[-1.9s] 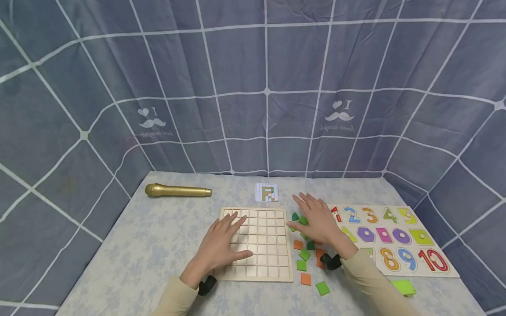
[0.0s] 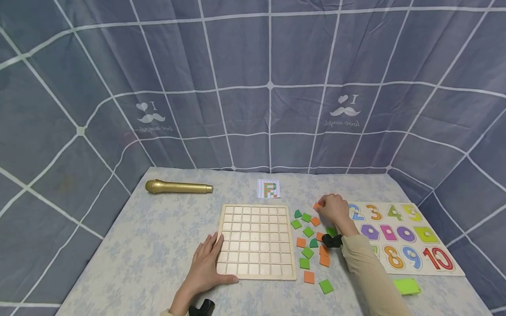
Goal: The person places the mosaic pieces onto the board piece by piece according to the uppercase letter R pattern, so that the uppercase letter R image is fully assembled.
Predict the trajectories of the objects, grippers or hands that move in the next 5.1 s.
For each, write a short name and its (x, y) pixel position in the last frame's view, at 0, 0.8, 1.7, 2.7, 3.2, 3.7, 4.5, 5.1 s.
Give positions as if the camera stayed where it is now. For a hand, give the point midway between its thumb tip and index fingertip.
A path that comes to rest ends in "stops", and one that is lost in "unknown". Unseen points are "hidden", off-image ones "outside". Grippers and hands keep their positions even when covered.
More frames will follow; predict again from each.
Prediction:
orange square mosaic tile: (317, 206) (310, 205) (256, 212) (245, 216) stops
right hand: (316, 207) (307, 207) (253, 214) (243, 217) (243, 217) (244, 217) (281, 206) (298, 210)

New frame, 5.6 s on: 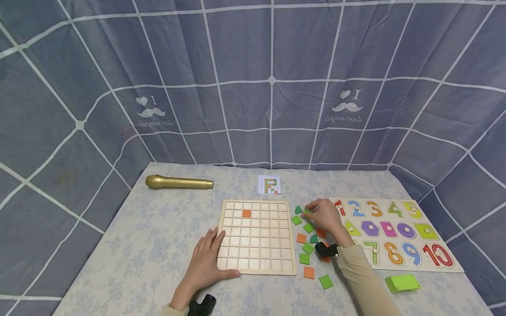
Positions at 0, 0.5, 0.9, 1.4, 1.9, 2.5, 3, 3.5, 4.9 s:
green square mosaic tile: (306, 213) (307, 212) (306, 212) (284, 210) (250, 219) (245, 221) stops
right hand: (301, 213) (302, 214) (302, 213) (282, 212) (248, 219) (243, 221) (244, 223) (246, 225) (305, 208)

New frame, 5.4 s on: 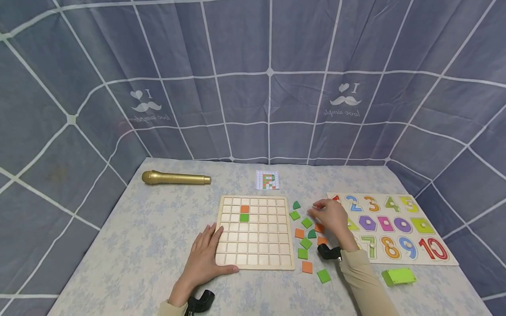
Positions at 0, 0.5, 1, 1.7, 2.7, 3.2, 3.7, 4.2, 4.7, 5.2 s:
orange square mosaic tile: (313, 213) (313, 212) (313, 210) (280, 210) (244, 224) stops
right hand: (309, 210) (310, 213) (308, 212) (277, 213) (241, 225) (241, 226) (242, 228) (244, 227) (265, 214) (285, 208)

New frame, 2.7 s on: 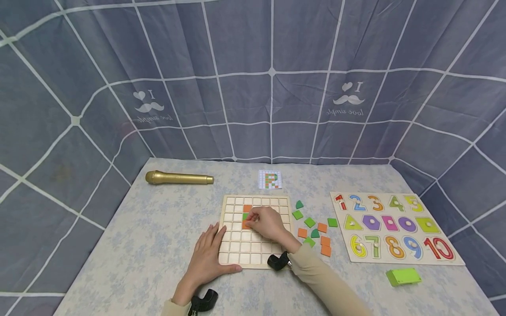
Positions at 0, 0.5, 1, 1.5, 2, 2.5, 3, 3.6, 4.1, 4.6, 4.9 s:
green square mosaic tile: (297, 214) (297, 214) (297, 214) (297, 214) (297, 214) (297, 214) (297, 214) (297, 214) (299, 215) (296, 216) (275, 219)
right hand: (243, 224) (244, 226) (245, 227) (247, 226) (267, 214) (287, 208) (292, 212) (293, 215) (295, 217) (292, 218) (272, 222)

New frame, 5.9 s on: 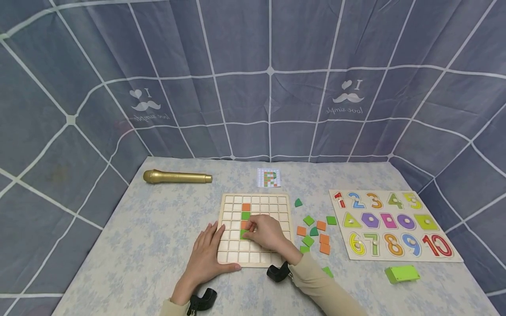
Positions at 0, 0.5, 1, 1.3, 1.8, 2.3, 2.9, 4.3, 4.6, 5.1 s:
orange square mosaic tile: (301, 231) (301, 231) (301, 231) (301, 231) hidden hidden hidden (297, 228) (272, 234) (245, 241)
right hand: (242, 235) (242, 235) (242, 238) (243, 237) (261, 224) (284, 221) (294, 226) (291, 232) (268, 238) (241, 245)

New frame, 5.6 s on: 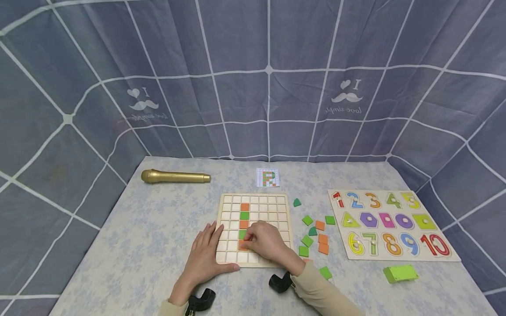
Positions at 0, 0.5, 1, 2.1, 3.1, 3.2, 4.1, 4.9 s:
green square mosaic tile: (307, 220) (307, 220) (307, 220) hidden (308, 219) (308, 219) (271, 232) (242, 252)
right hand: (240, 246) (241, 247) (243, 246) (291, 213) (303, 219) (303, 219) (268, 235) (238, 256)

